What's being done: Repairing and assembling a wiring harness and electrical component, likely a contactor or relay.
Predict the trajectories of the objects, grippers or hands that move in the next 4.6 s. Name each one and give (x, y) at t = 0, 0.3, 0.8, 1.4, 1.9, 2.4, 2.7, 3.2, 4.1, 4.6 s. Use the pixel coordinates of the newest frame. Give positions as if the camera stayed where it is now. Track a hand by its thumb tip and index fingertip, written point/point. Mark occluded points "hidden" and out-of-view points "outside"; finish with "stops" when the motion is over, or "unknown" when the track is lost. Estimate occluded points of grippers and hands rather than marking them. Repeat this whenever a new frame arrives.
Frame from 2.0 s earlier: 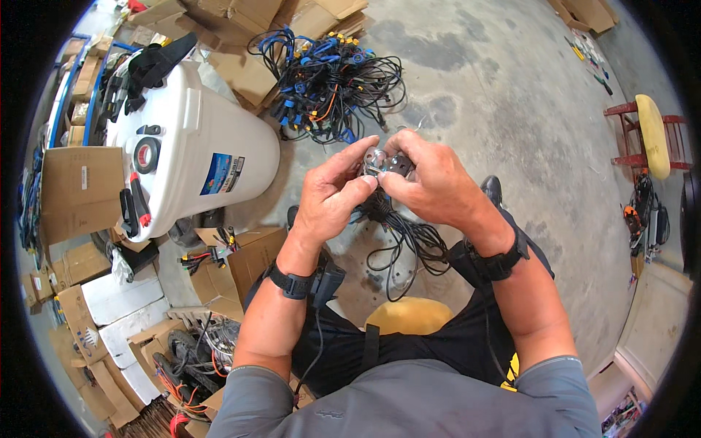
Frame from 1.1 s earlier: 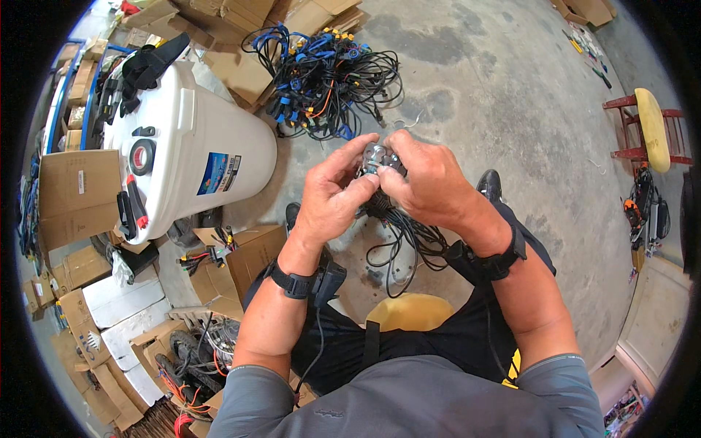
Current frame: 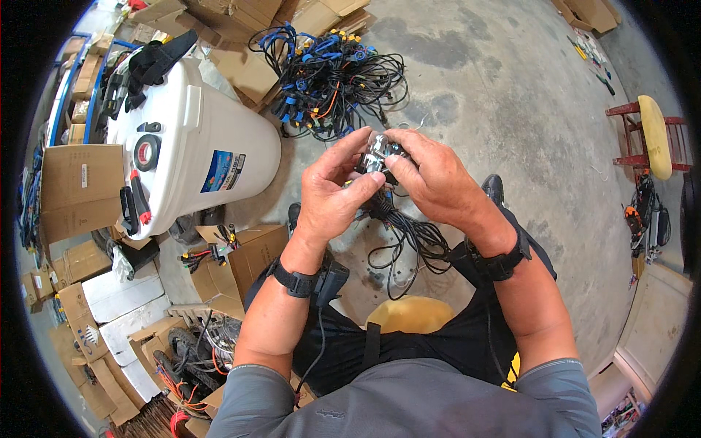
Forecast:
left hand: (381, 179)/(367, 130) (371, 168)/(359, 128) (364, 166)/(362, 130) (358, 163)/(364, 131) (361, 163)/(361, 129) (378, 170)/(375, 137) (382, 172)/(378, 139) (384, 179)/(380, 144) (377, 175)/(370, 139) (379, 175)/(363, 143)
right hand: (393, 160)/(390, 139) (395, 157)/(390, 131) (395, 160)/(392, 148) (392, 161)/(390, 153) (387, 172)/(384, 151) (396, 164)/(399, 158) (396, 165)/(399, 160) (396, 168)/(400, 165) (393, 168)/(390, 159) (395, 166)/(389, 129)

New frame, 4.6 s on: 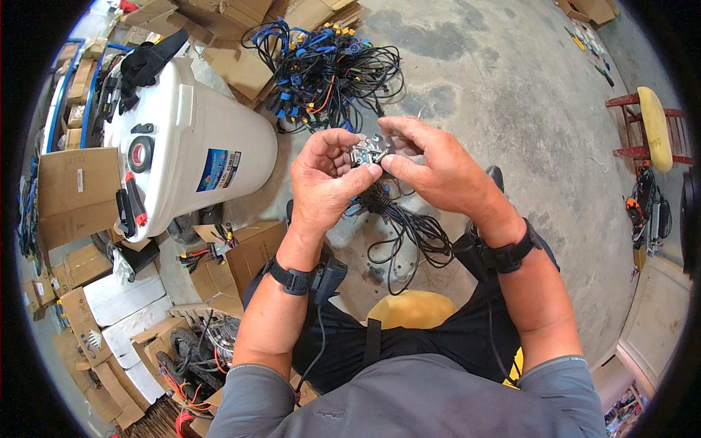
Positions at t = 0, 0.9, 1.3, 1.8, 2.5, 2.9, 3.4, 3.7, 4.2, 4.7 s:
metal latch mechanism with black cable: (371, 152) (384, 153) (383, 152) (382, 154) (381, 156) (368, 144) (368, 144) (369, 145) (371, 142) (415, 93)
left hand: (375, 168)/(358, 136) (366, 171)/(371, 135) (365, 169)/(370, 135) (359, 171)/(366, 132) (360, 168)/(365, 137) (345, 159)/(347, 135) (349, 162)/(344, 127) (349, 165)/(346, 127) (357, 163)/(350, 126) (292, 260)/(269, 230)
right hand: (390, 159)/(384, 121) (404, 140)/(395, 121) (405, 141)/(395, 128) (408, 143)/(397, 135) (405, 147)/(395, 137) (394, 171)/(383, 117) (397, 170)/(383, 116) (401, 168)/(384, 109) (402, 169)/(386, 110) (432, 105)/(429, 74)

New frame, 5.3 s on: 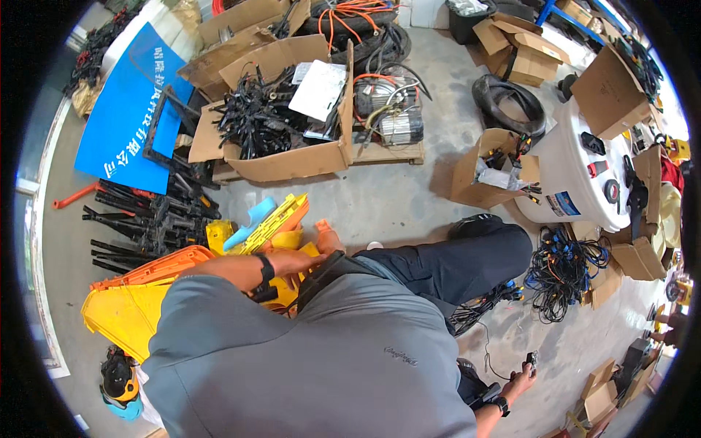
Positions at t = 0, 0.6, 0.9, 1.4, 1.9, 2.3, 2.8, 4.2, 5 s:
metal latch mechanism with black cable: (530, 361) (530, 361) (531, 361) (530, 363) (525, 373) (524, 372) (524, 372) (522, 375) (536, 340)
left hand: (327, 259)/(320, 273) (327, 276)/(331, 271) (322, 261)/(332, 269) (324, 257)/(335, 267) (362, 228)/(364, 250) (416, 240)/(396, 250) (419, 249)/(394, 255) (398, 237)/(391, 252) (495, 269)/(495, 257)
right hand: (530, 362)/(535, 364) (532, 363)/(533, 365) (532, 363)/(535, 367) (530, 365)/(533, 367) (524, 374)/(527, 378) (523, 375)/(526, 380) (524, 374)/(526, 379) (521, 376)/(524, 380) (530, 345)/(540, 349)

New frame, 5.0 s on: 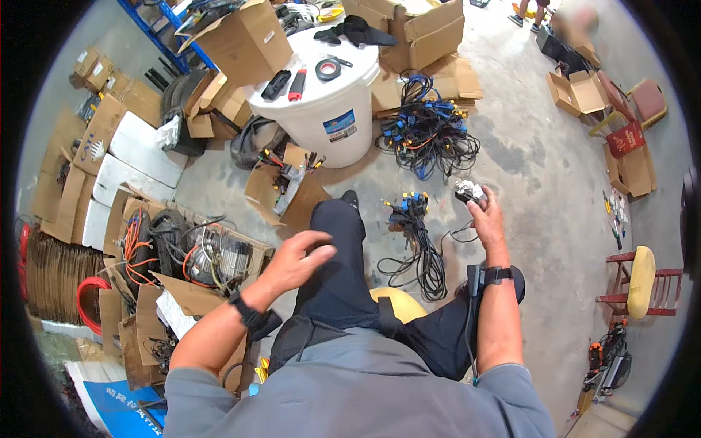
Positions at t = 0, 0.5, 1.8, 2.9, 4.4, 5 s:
metal latch mechanism with black cable: (470, 193) (455, 182) (451, 186) (447, 168) (452, 165) (436, 163)
left hand: (330, 254)/(329, 243) (418, 232)/(411, 224) (294, 339)/(291, 337) (491, 185)/(506, 171) (434, 174)/(429, 171) (437, 164)/(436, 160)
right hand: (471, 203)/(484, 187) (458, 197)/(469, 178) (450, 195)/(464, 179) (447, 185)/(459, 165) (457, 182)/(468, 159) (452, 187)/(455, 174)

